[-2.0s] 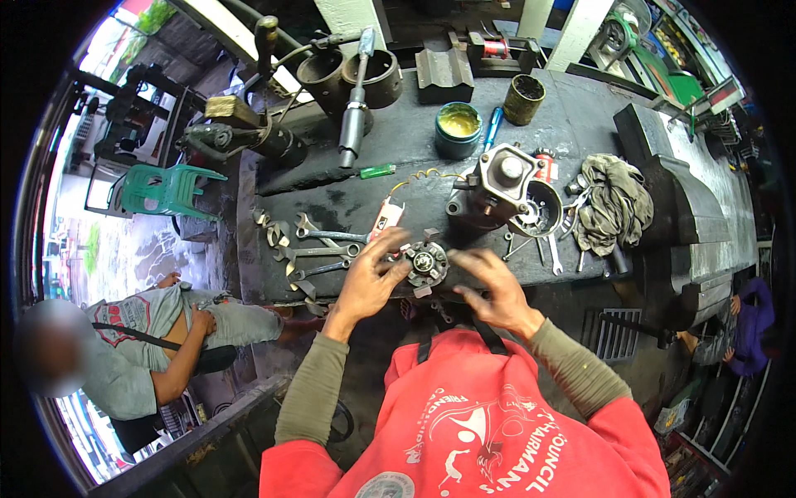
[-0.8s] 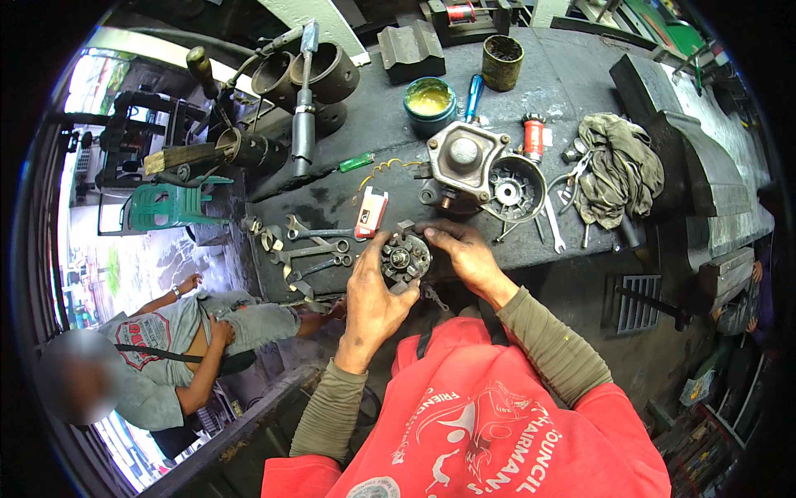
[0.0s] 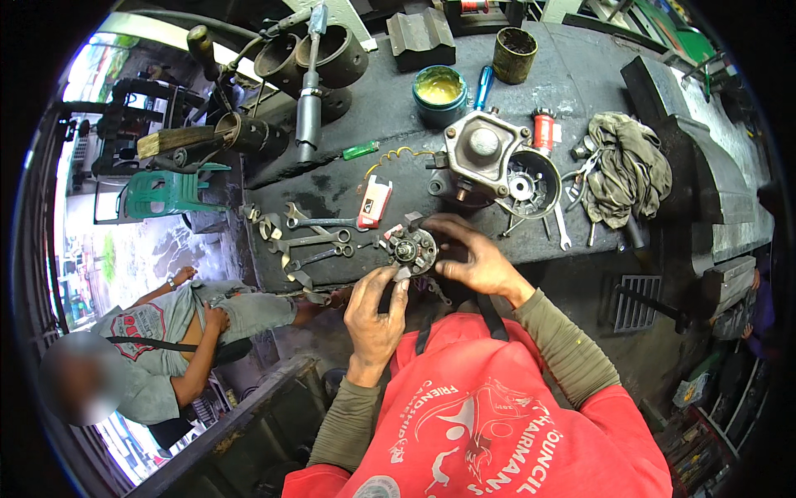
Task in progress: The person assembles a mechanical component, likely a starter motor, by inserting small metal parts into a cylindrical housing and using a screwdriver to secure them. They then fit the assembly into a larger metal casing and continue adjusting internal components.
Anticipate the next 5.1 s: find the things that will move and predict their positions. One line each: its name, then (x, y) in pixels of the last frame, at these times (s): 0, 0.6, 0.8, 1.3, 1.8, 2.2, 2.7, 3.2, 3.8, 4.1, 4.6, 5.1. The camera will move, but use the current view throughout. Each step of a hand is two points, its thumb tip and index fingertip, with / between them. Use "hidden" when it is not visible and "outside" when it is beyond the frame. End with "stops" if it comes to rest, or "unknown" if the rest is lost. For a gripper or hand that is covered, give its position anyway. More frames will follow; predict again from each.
cylindrical starter motor body with brush holder: (413, 251) (410, 256) (427, 253) (427, 239) (428, 240) (434, 233) (424, 234) (419, 257) (418, 257) (423, 257) (427, 256) (434, 251)
left hand: (402, 286)/(387, 266) (409, 292)/(371, 256) (436, 276)/(402, 229) (439, 260)/(408, 215) (434, 267)/(411, 214) (436, 254)/(412, 200) (434, 262)/(430, 230) (430, 280)/(409, 233) (422, 289)/(406, 230) (424, 281)/(411, 232) (421, 285)/(409, 231) (433, 279)/(412, 234)
right hand: (437, 269)/(425, 225) (431, 281)/(428, 227) (453, 268)/(444, 233) (465, 256)/(443, 226) (468, 260)/(446, 223) (457, 251)/(447, 216) (435, 258)/(434, 225) (510, 312)/(512, 278) (488, 306)/(482, 265) (448, 278)/(447, 245) (446, 284)/(448, 236) (450, 279)/(447, 226)

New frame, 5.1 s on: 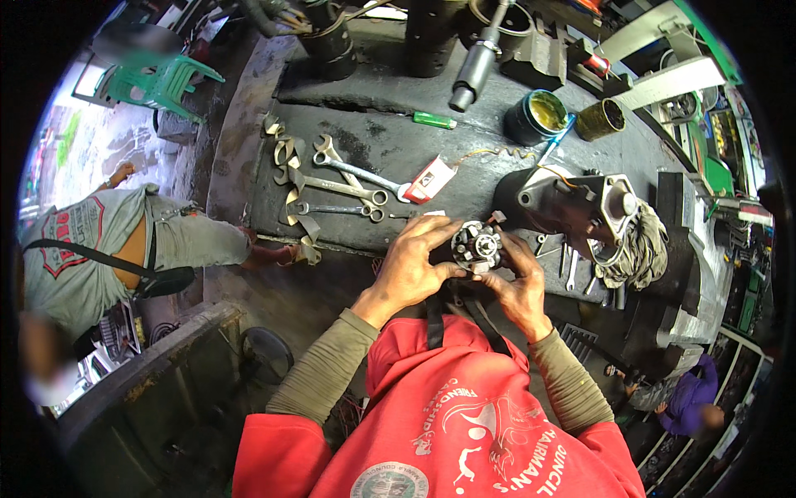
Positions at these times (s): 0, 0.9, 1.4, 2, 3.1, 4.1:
cylindrical starter motor body with brush holder: (474, 247) (467, 249) (450, 246) (440, 242) (433, 213) (431, 227)
left hand: (460, 273)/(459, 221) (454, 294)/(454, 215) (451, 282)/(447, 215) (438, 275)/(447, 209) (428, 252)/(483, 197) (354, 265)/(348, 270)
right hand: (475, 278)/(494, 228) (487, 306)/(496, 277) (506, 362)/(506, 369) (471, 257)/(467, 251) (436, 250)/(473, 220) (588, 237)/(588, 228)

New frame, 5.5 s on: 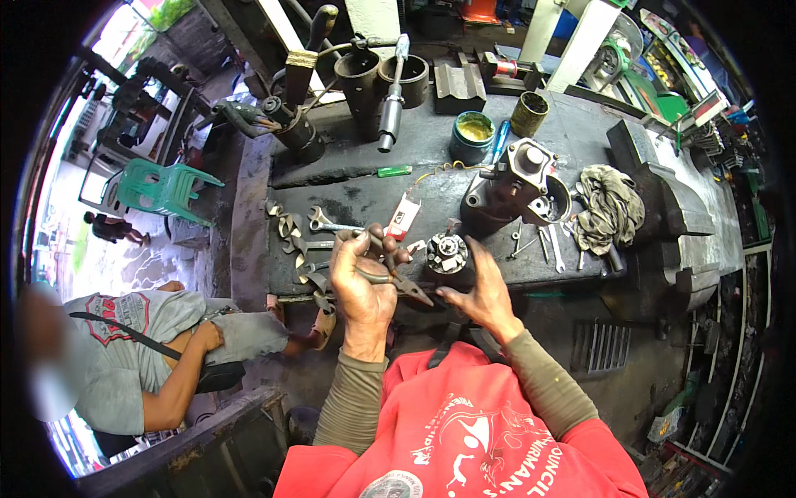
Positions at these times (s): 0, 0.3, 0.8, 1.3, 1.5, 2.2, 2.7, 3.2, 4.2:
dark-handled long-nose pliers: (392, 274) (396, 260) (415, 244) (427, 251) (433, 253) (441, 242) (431, 242) (424, 257) (428, 249)
left hand: (356, 239)/(361, 232) (362, 242)/(361, 226) (418, 247)/(407, 223) (431, 258)/(421, 238) (438, 256)/(427, 246) (445, 251)/(430, 253) (439, 237)/(445, 236) (427, 264)/(435, 255) (424, 257)/(441, 261)
right hand: (443, 290)/(472, 236) (434, 278)/(450, 231) (443, 284)/(452, 230) (442, 284)/(451, 230) (443, 284)/(452, 231) (444, 285)/(453, 226) (439, 285)/(474, 236) stops

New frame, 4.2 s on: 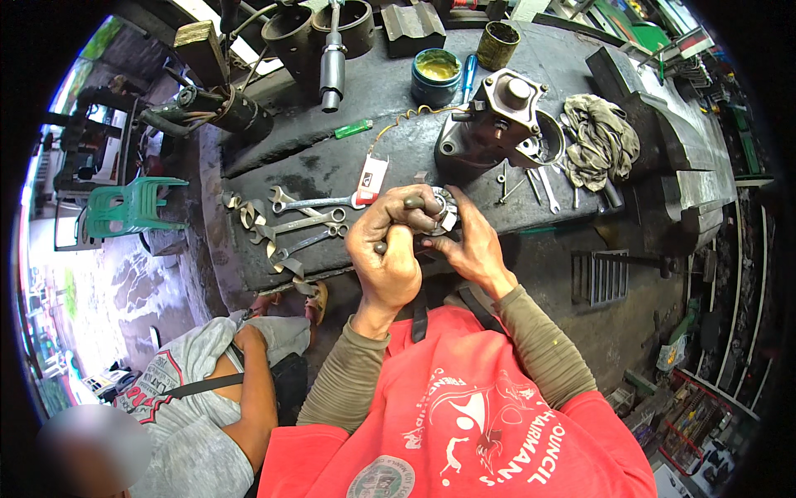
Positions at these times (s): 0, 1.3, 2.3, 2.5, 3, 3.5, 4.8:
dark-handled long-nose pliers: (403, 222) (429, 193) (441, 193) (441, 190) (443, 188) (418, 199) (447, 207)
left hand: (400, 226)/(421, 229) (427, 198)/(414, 206) (433, 203)/(425, 208) (433, 201)/(424, 206) (435, 198)/(425, 202) (425, 203)/(420, 221) (454, 232)/(415, 193)
right hand: (427, 244)/(449, 188) (446, 223)/(451, 220) (446, 247)/(443, 234) (444, 248)/(442, 232) (441, 241)/(446, 228) (462, 247)/(472, 222) (473, 190)/(444, 198)

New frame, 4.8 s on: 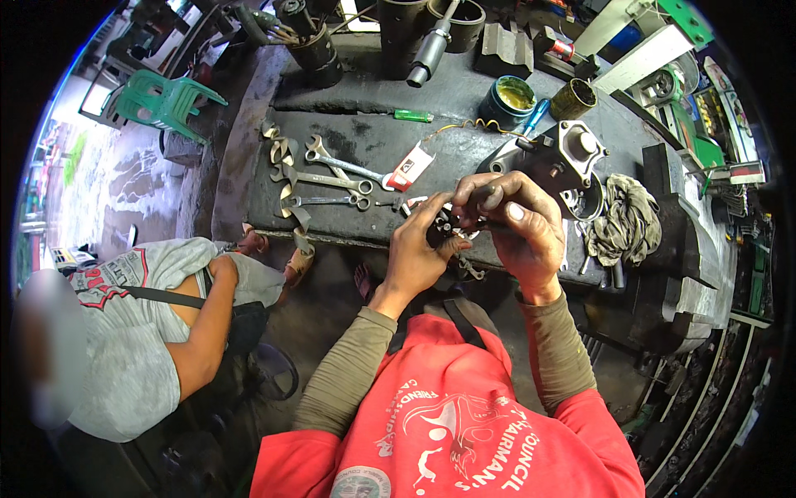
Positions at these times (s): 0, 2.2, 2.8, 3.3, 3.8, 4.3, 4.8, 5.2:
cylindrical starter motor body with brush holder: (448, 227) (448, 225) (460, 217) (459, 212) stops
dark-handled long-nose pliers: (488, 215) (542, 298) (513, 290) (451, 292) (383, 233) (434, 206) (442, 212) (447, 210)
left hand: (470, 247)/(449, 197) (450, 254)/(446, 200) (447, 249)/(463, 196) (438, 298)/(412, 215) (378, 232)/(368, 206) (423, 208)/(418, 168) (431, 213)/(438, 175) (440, 213)/(446, 177)
right hand: (518, 209)/(487, 206) (534, 308)/(549, 297) (491, 299)/(515, 285) (422, 310)/(453, 277) (475, 282)/(500, 239) (441, 242)/(474, 193) stops

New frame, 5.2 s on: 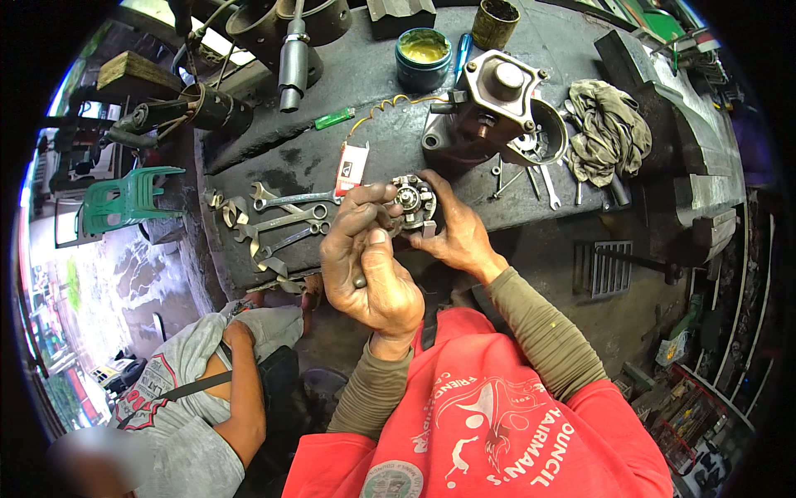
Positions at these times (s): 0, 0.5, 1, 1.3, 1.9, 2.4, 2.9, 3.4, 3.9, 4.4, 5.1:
dark-handled long-nose pliers: (377, 230) (382, 228) (376, 231) (385, 229) (377, 214) (370, 207) (382, 204) (376, 197) (390, 203) (438, 215) (407, 209)
left hand: (374, 233)/(357, 200) (382, 227)/(386, 204) (363, 228)/(382, 203) (403, 228)/(423, 218) (398, 207)/(420, 206) (392, 198)/(417, 204) (400, 191)/(420, 197) (388, 181)/(412, 197) (380, 180)/(411, 192) (436, 256)/(382, 164) (437, 227)/(398, 181)
right hand: (411, 239)/(423, 172) (412, 239)/(422, 172) (411, 239)/(422, 172) (411, 239)/(422, 173) (431, 248)/(435, 205) (418, 242)/(421, 227) (419, 237)/(428, 224) (425, 228)/(430, 217) (432, 233)/(440, 207) (435, 220)/(413, 175) (448, 198)/(426, 218)

